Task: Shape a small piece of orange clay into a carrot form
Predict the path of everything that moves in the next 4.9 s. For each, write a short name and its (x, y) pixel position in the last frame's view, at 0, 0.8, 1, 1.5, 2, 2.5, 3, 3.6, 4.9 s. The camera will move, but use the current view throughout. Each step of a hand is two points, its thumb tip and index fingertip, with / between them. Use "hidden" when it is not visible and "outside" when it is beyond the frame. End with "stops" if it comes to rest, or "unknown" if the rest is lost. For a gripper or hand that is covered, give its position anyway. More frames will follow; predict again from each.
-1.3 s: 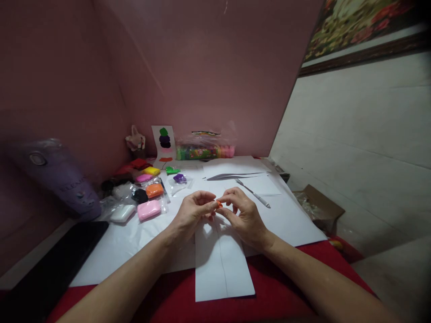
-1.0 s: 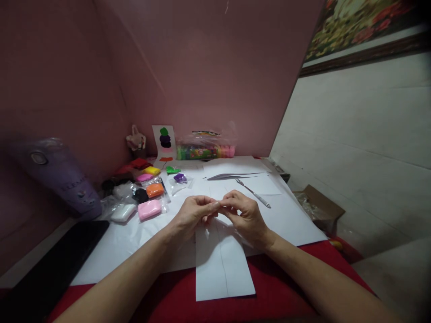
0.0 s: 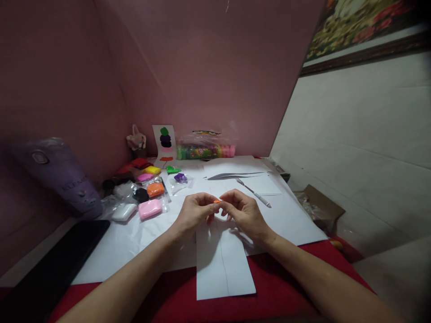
left hand: (225, 203)/(220, 205) (218, 201)/(216, 201) (218, 198)/(216, 198) (226, 202)/(222, 206) (223, 201)/(219, 204) (217, 196)/(214, 196) (225, 201)/(221, 204) (223, 202)/(219, 206) (225, 202)/(218, 207)

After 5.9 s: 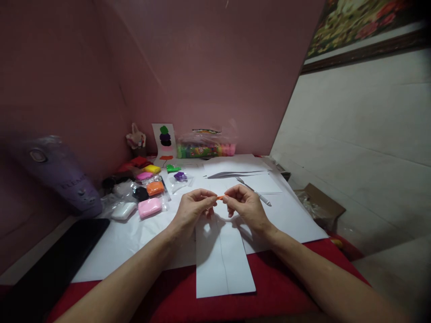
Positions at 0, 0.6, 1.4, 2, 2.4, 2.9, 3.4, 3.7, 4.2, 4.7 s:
right hand: (222, 196)/(227, 199) (219, 203)/(217, 204) (220, 199)/(221, 198) (219, 202)/(221, 204) (221, 197)/(225, 198) (220, 201)/(221, 203) stops

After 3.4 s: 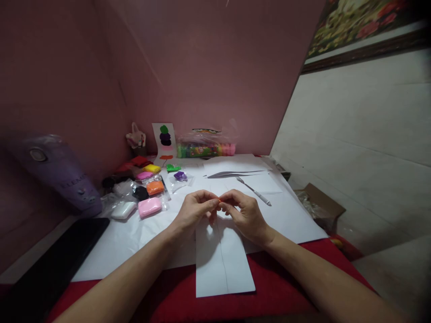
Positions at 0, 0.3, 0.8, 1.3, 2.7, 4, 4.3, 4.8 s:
right hand: (222, 204)/(220, 203) (220, 204)/(221, 205) (218, 202)/(219, 202) (221, 202)/(219, 204) (220, 202)/(220, 201) (224, 196)/(229, 201) (223, 196)/(224, 199) (220, 199)/(222, 202)

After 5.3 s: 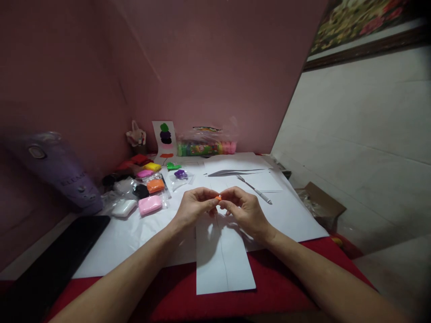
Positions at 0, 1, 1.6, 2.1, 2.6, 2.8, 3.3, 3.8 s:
right hand: (219, 201)/(220, 198) (221, 203)/(219, 204) (220, 202)/(221, 204) (224, 194)/(224, 198) (221, 199)/(222, 201) (220, 202)/(221, 200) (220, 201)/(222, 203) (223, 193)/(222, 199)

